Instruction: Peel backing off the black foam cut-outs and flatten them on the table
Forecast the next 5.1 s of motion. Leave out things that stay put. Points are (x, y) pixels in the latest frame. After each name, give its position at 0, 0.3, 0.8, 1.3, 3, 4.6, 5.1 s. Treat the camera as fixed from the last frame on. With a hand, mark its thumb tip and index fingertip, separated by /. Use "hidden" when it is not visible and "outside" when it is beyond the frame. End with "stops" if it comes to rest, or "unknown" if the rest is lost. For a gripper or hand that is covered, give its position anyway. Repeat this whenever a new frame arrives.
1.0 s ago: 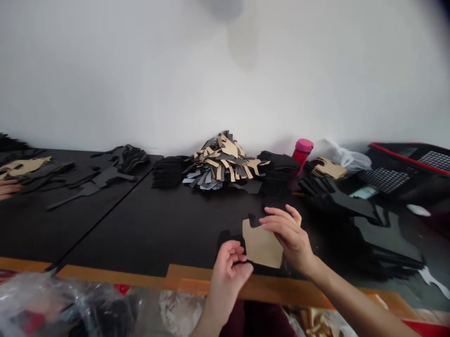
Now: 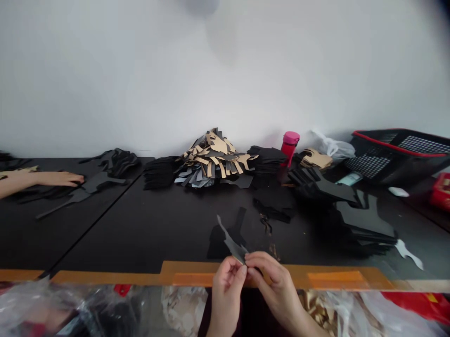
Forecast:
dark grey foam cut-out: (236, 248) (239, 250) (264, 240) (279, 266) (310, 297) (308, 257) (243, 248)
tan backing paper: (243, 255) (242, 262) (264, 240) (263, 276) hidden hidden hidden
black fabric cut-out: hidden hidden hidden hidden (293, 199) (246, 218) (240, 263)
left hand: (246, 266)/(244, 274) (249, 267)/(249, 275) (231, 258)/(229, 260) (246, 264)/(244, 265) (307, 297)/(287, 263) (236, 213)/(232, 209) (227, 255)/(221, 247)
right hand: (252, 270)/(247, 267) (255, 270)/(250, 268) (282, 242)/(279, 246) (291, 246)/(287, 250) outside/(356, 304) (346, 274)/(339, 268) (265, 253)/(258, 251)

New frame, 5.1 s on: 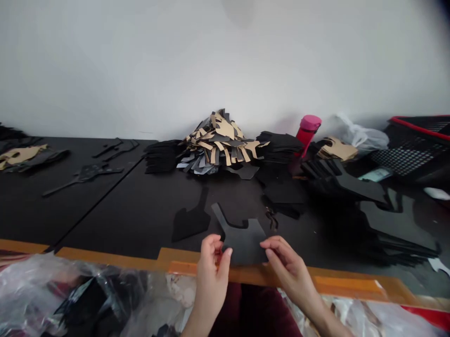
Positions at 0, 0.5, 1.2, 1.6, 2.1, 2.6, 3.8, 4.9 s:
black fabric cut-out: (239, 259) (241, 247) (242, 244) (242, 245) (242, 244) (242, 246) (243, 247) (240, 245)
left hand: (226, 249)/(219, 239) (228, 242)/(231, 235) (229, 241)/(232, 233) (229, 241)/(232, 233) (228, 241)/(232, 233) (228, 242)/(231, 233) (228, 242)/(231, 234) (226, 244)/(228, 229)
right hand: (268, 251)/(261, 248) (260, 241)/(251, 235) (260, 241)/(250, 235) (260, 242)/(250, 236) (260, 241)/(250, 236) (260, 242)/(251, 237) (257, 244)/(252, 239) (228, 223)/(228, 222)

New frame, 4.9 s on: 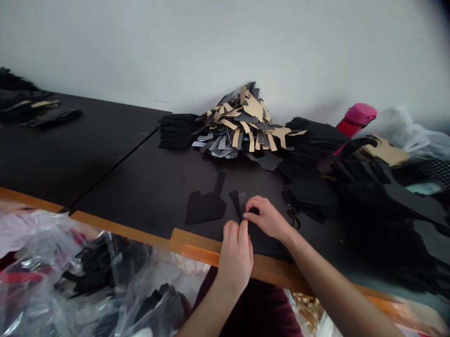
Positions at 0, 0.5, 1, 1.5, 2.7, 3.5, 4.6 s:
dark grey foam cut-out: (259, 238) (258, 241) (260, 233) (260, 235) (260, 236) (265, 243) (274, 244)
left hand: (244, 237)/(247, 222) (244, 236)/(243, 224) (245, 235)/(244, 222) (245, 234)/(244, 222) (242, 234)/(235, 222) (251, 234)/(246, 237) (274, 262)/(253, 223)
right hand: (246, 214)/(246, 213) (245, 214)/(245, 214) (237, 200)/(237, 197) (237, 195)/(236, 195) (234, 194)/(237, 190) (267, 225)/(265, 219) (281, 250)/(278, 227)

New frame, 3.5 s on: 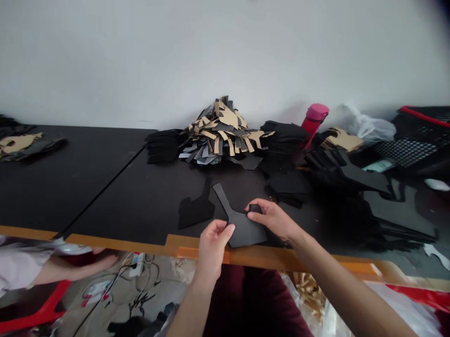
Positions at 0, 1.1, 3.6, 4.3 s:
dark grey foam cut-out: (244, 229) (247, 227) (357, 173) (357, 175)
black fabric cut-out: (244, 231) (249, 231) (360, 176) hidden
left hand: (233, 225)/(231, 229) (254, 245)/(237, 217) unknown
right hand: (248, 216)/(248, 212) (261, 234)/(259, 217) (381, 159)/(379, 157) (269, 200)/(267, 198)

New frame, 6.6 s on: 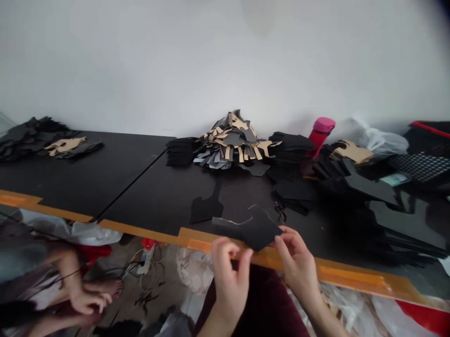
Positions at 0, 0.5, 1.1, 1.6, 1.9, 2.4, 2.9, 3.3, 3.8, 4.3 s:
dark grey foam cut-out: (255, 229) (254, 236) hidden hidden hidden (314, 236) (384, 220) (360, 224) (267, 218) (253, 224)
tan backing paper: hidden hidden (276, 246) (358, 336) (351, 311) hidden hidden hidden hidden hidden
black fabric cut-out: hidden hidden (307, 191) (307, 191) (307, 191) (307, 191) (303, 187) (299, 183) (252, 231) (252, 238)
left hand: (245, 247)/(237, 247) (252, 251)/(253, 244) unknown
right hand: (276, 238)/(275, 243) (264, 248)/(261, 253) (287, 258)/(290, 260) (370, 330)/outside (360, 321)/outside (355, 265)/(337, 263) (406, 236)/(395, 232) (382, 238)/(376, 235) (285, 221)/(287, 217) (267, 227)/(268, 227)

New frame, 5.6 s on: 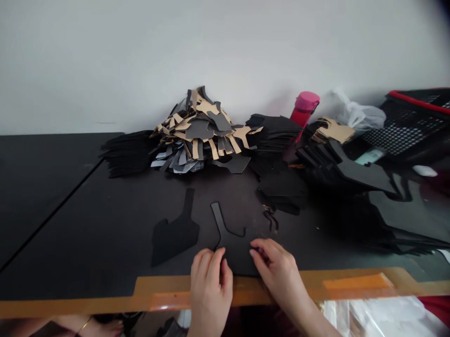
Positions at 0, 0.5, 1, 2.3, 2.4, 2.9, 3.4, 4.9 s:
right hand: (257, 250)/(251, 247) (257, 251)/(250, 247) (257, 252)/(250, 248) (251, 254)/(252, 248) (251, 254)/(252, 248) (249, 248)/(253, 234) (218, 219)/(220, 213) (220, 214)/(221, 207)

